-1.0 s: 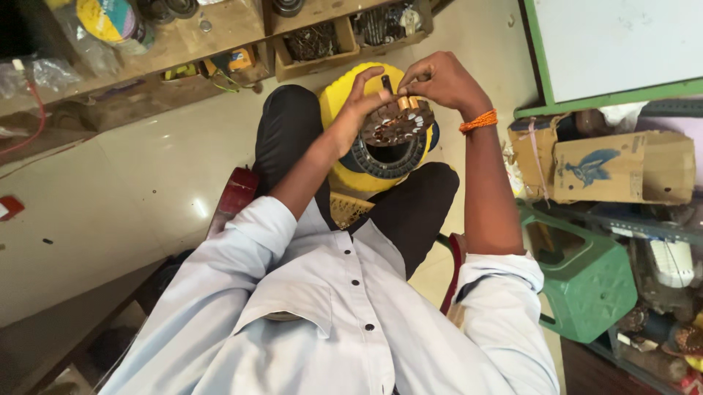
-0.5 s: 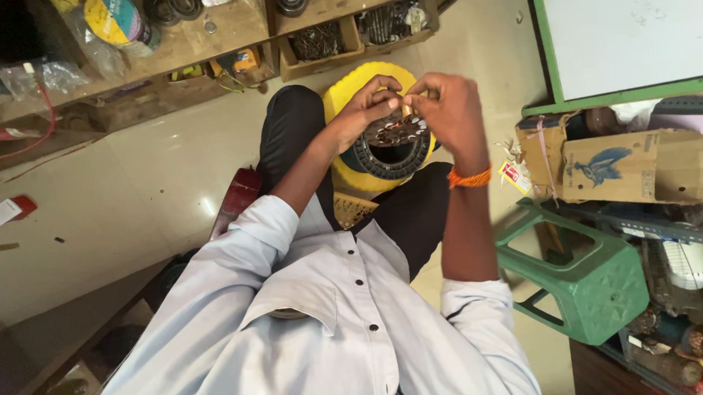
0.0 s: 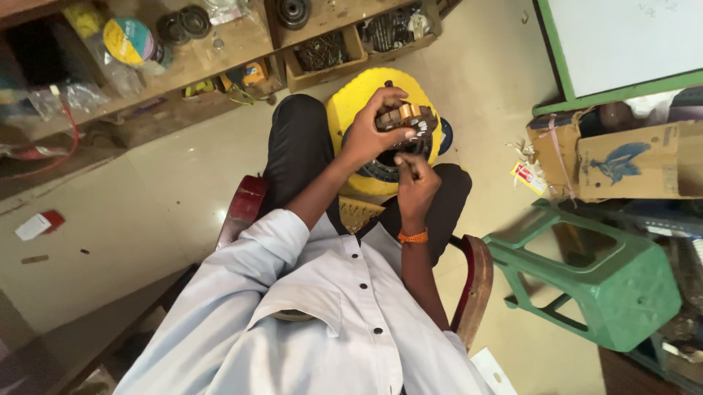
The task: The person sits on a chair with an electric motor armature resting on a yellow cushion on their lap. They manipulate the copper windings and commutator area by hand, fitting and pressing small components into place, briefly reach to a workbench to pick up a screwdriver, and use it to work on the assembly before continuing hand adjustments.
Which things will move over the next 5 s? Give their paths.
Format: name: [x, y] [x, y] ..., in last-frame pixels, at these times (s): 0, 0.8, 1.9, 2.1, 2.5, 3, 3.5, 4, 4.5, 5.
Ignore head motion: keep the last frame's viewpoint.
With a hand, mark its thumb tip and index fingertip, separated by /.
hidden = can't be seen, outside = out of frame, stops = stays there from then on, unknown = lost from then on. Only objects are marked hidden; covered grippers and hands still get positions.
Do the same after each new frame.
motor armature with copper windings: [405, 123] [408, 120] [394, 128] [403, 124] [401, 113] [395, 133] [403, 136] [399, 139] [384, 146] [394, 140]
left hand: [409, 130]/[402, 98] [412, 125]/[401, 107] [393, 102]/[398, 99] [391, 106]/[395, 97] [408, 110]/[401, 97] [401, 130]/[397, 118] [405, 137]/[401, 115] [400, 143]/[390, 117] [383, 126]/[386, 118] [394, 144]/[386, 122]
right hand: [399, 157]/[399, 154] [420, 91]/[419, 86] [411, 113]/[417, 112] [415, 135]/[418, 135] [403, 146]/[406, 140] [432, 153]/[434, 152] [429, 112]/[432, 108] [398, 94]/[404, 88] [401, 136]/[407, 134] [412, 171]/[412, 167]

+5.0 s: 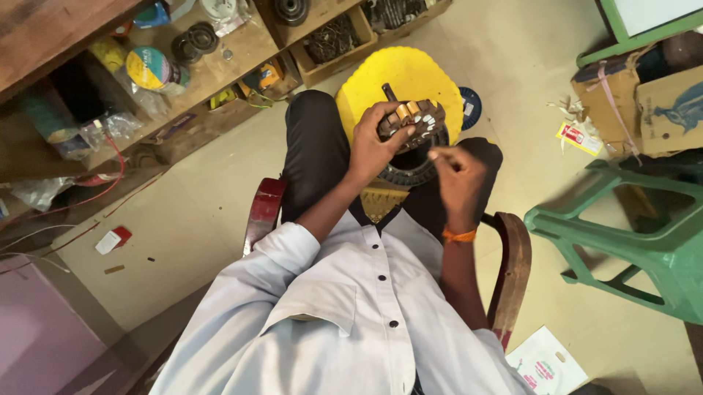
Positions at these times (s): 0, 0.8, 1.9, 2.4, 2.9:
left hand: [411, 128]/[400, 107] [402, 109]/[398, 89] [422, 128]/[410, 107] [418, 124]/[402, 115] [416, 129]/[403, 121]
right hand: [434, 153]/[433, 149] [412, 90]/[411, 87] [432, 160]/[430, 155] [429, 109]/[430, 102] [423, 91]/[430, 87]

